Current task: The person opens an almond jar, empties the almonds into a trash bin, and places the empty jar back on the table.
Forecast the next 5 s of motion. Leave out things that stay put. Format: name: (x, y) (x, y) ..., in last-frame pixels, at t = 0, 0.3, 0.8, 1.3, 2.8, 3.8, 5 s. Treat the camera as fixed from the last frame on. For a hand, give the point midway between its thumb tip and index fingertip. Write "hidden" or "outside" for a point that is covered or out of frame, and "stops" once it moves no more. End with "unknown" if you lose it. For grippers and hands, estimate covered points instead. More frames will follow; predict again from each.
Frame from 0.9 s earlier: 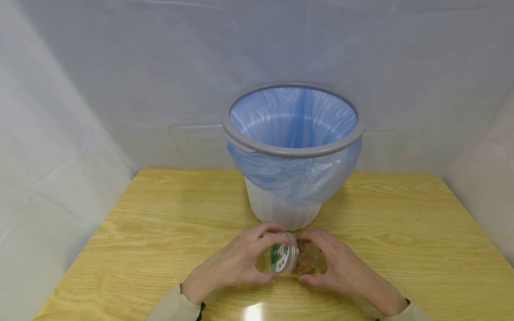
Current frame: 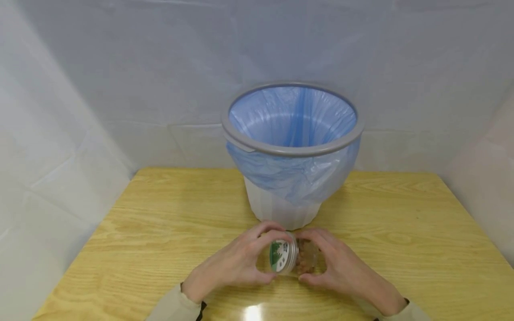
left hand: (276, 255) (277, 255) (277, 253) (277, 252) (276, 253) (277, 248) (273, 245)

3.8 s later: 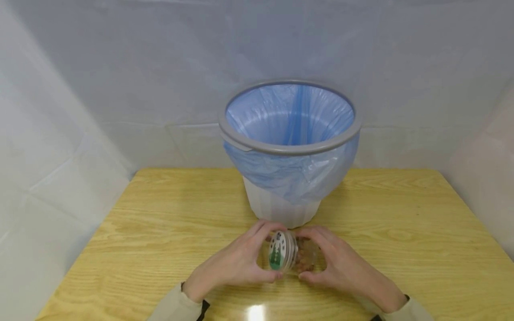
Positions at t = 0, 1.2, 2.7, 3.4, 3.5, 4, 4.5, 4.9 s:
clear plastic almond jar: (302, 252) (301, 252) (299, 253) (298, 253) (298, 253) (299, 252) (295, 255) (268, 256)
round jar lid with green and white label: (279, 251) (276, 249) (258, 253) (249, 259) (251, 260) (259, 257) (203, 253) (203, 253)
left hand: (276, 248) (273, 244) (256, 246) (245, 258) (245, 260) (246, 262) (243, 253) (241, 253)

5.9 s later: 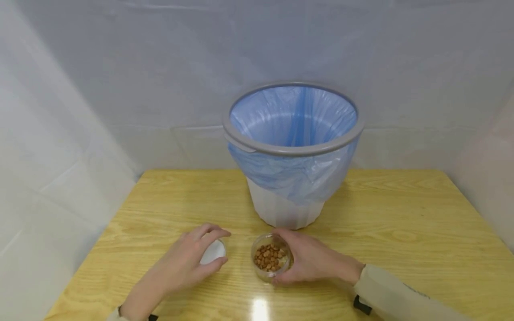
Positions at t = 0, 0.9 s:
clear plastic almond jar: (271, 258) (300, 266)
left hand: (224, 244) (220, 206)
right hand: (265, 253) (290, 263)

